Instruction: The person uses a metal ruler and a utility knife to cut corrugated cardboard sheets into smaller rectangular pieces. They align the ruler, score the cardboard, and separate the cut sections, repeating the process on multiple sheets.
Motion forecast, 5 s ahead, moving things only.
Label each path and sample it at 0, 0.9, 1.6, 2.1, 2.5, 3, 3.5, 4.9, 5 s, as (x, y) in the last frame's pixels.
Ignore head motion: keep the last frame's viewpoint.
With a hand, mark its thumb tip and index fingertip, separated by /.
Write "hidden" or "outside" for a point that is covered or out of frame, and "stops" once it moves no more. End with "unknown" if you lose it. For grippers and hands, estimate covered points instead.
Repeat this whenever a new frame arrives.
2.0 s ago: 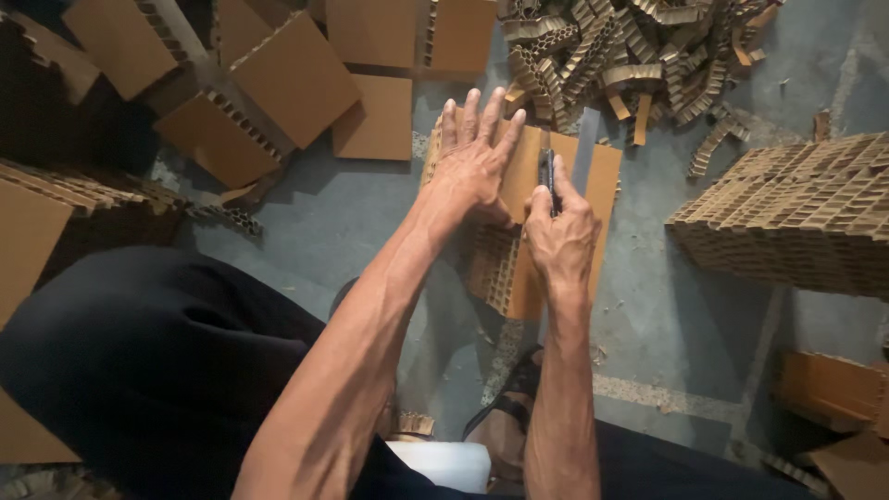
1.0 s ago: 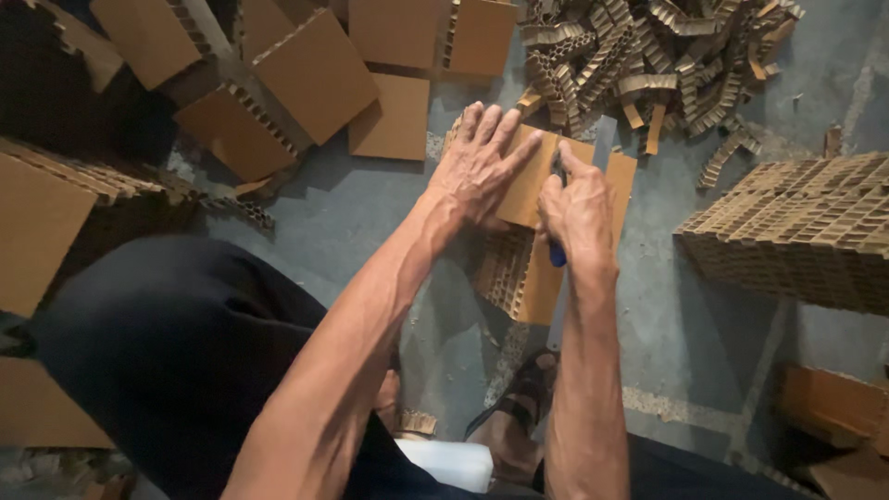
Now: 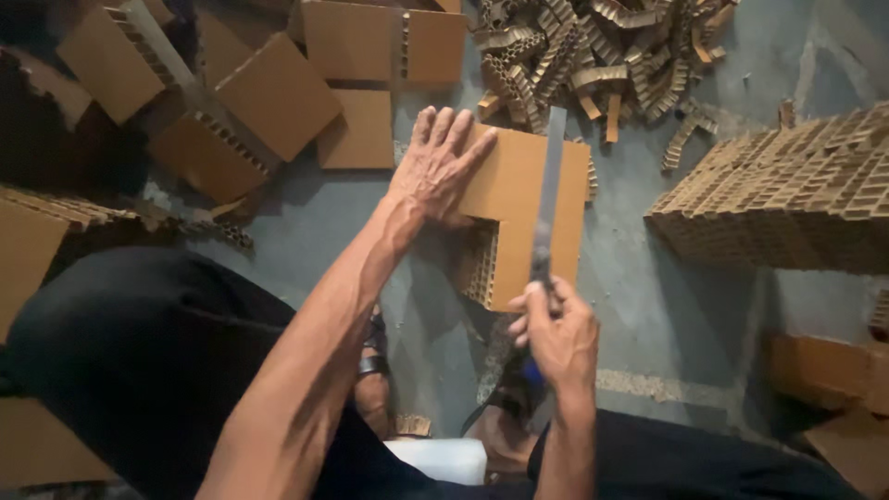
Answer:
black and blue utility knife: (538, 299) (498, 311) (511, 326) (428, 396) (541, 314) (519, 322) stops
metal ruler: (546, 215) (501, 227) stops
left hand: (467, 229)/(494, 135) (481, 243)/(503, 141) (480, 242)/(504, 142) (482, 245)/(504, 146) (482, 244)/(503, 145) (480, 242)/(506, 145) (482, 245)/(504, 144) stops
right hand: (529, 293)/(542, 275) (485, 300)/(504, 280) (492, 313)/(516, 295) (424, 391)/(384, 401) (520, 301)/(515, 308) (498, 314)/(508, 301) stops

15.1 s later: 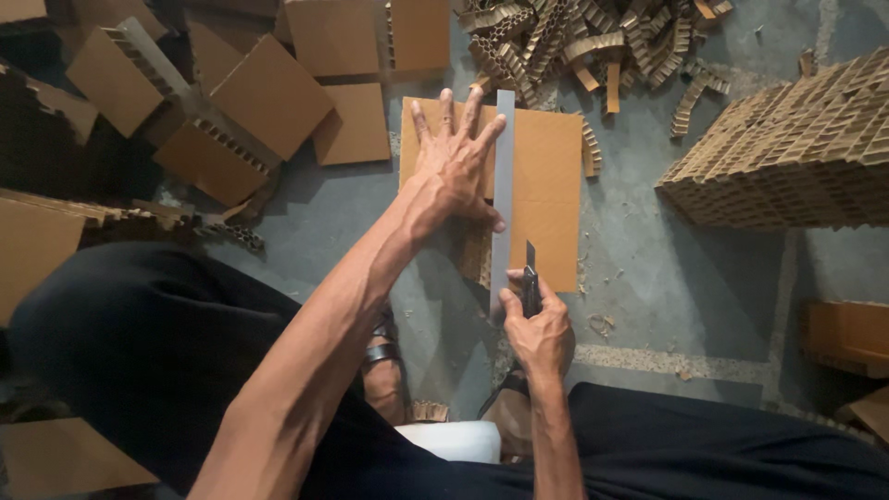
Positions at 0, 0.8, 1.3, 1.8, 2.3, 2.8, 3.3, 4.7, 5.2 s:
black and blue utility knife: (531, 294) (530, 296) (529, 295) (527, 292) (530, 252) (527, 167) (524, 167) (519, 325) (578, 338)
metal ruler: (501, 204) (503, 204) (502, 203) (500, 200) (501, 202) (501, 209) (498, 211) (502, 209) (562, 221)
left hand: (495, 235)/(501, 116) (493, 237)/(502, 115) (489, 235)/(501, 117) (490, 235)/(497, 115) (489, 233)/(499, 117) (488, 230)/(500, 126) (484, 236)/(498, 126) (492, 236)/(500, 117) (477, 218)/(501, 116)
right hand: (504, 293)/(516, 275) (505, 292)/(515, 275) (506, 291)/(516, 274) (500, 289)/(511, 271) (521, 253)/(538, 225) (520, 161)/(529, 134) (516, 141)/(519, 118) (495, 305)/(511, 314) (553, 316)/(558, 325)

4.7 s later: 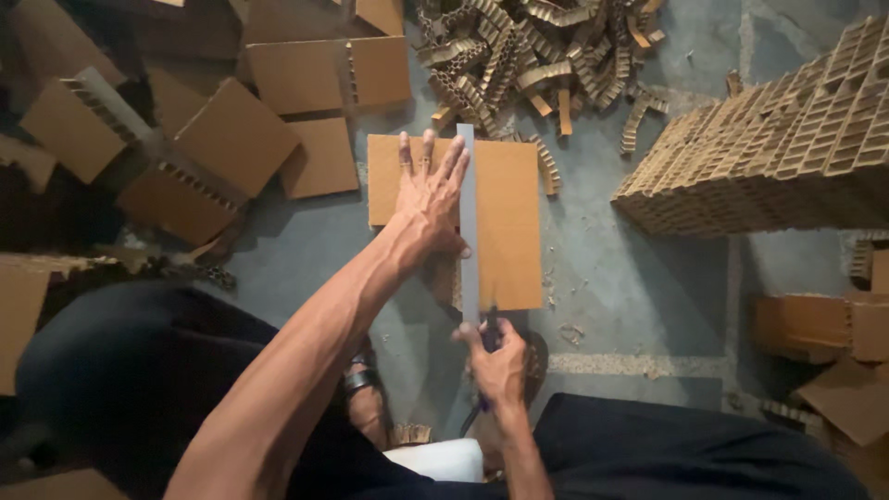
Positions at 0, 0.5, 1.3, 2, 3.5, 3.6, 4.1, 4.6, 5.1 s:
black and blue utility knife: (490, 342) (545, 350) (494, 204) (496, 206) (500, 422) (521, 389) (555, 315) (514, 262) (484, 207)
metal ruler: (468, 233) (524, 242) (518, 232) (518, 232) (518, 232) (518, 232) (519, 230) (504, 220) (504, 220)
left hand: (461, 259)/(462, 149) (446, 242)/(462, 148) (440, 241)/(458, 149) (439, 247)/(457, 150) (458, 234)/(455, 141) (458, 233)/(456, 139) (448, 240)/(457, 146) (435, 241)/(448, 145) (429, 238)/(445, 145)
right hand: (467, 324)/(483, 332) (522, 331)/(527, 339) (485, 186)/(492, 166) (489, 184)/(496, 161) (488, 412)/(492, 377) (506, 375)/(519, 345) (527, 293)/(547, 292) (510, 253)/(523, 225) (477, 183)/(484, 162)

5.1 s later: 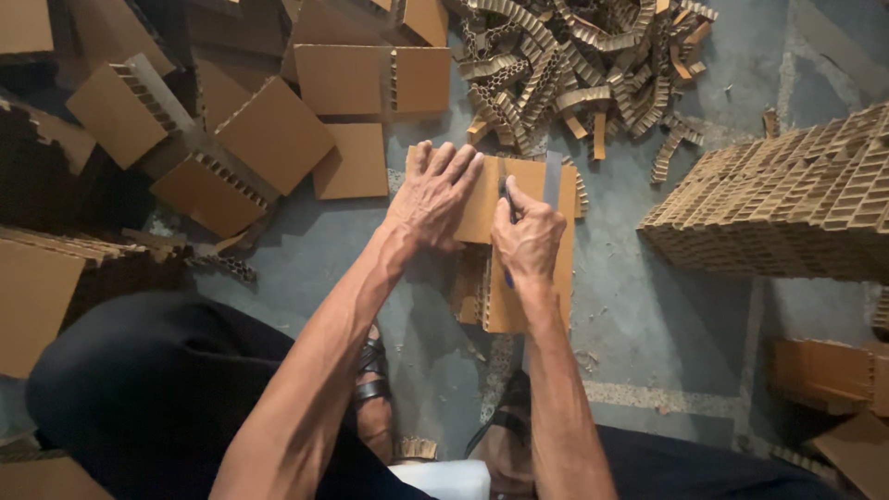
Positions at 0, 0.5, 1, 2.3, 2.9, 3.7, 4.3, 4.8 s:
black and blue utility knife: (510, 222) (516, 215) (540, 332) (531, 255) (512, 224) (520, 242) (542, 321) (537, 302)
metal ruler: (543, 260) (543, 260) (543, 260) (543, 260) (543, 260) (543, 260) (543, 260) (554, 235)
L-shaped honeycomb cardboard sheet: (503, 229) (503, 229) (503, 229) (486, 239) (484, 242) (484, 242) (484, 242) (488, 236)
left hand: (450, 249)/(474, 157) (454, 247)/(474, 156) (458, 255)/(476, 155) (441, 355)/(454, 261) (444, 350)/(452, 265) (465, 365)/(461, 266) (454, 359)/(457, 263) (482, 302)/(472, 229)
right hand: (505, 199)/(513, 177) (504, 190)/(498, 187) (540, 333)/(550, 320) (528, 246)/(544, 219) (507, 214)/(515, 191) (510, 214)/(501, 203) (538, 304)/(550, 286) (517, 287)/(530, 270)

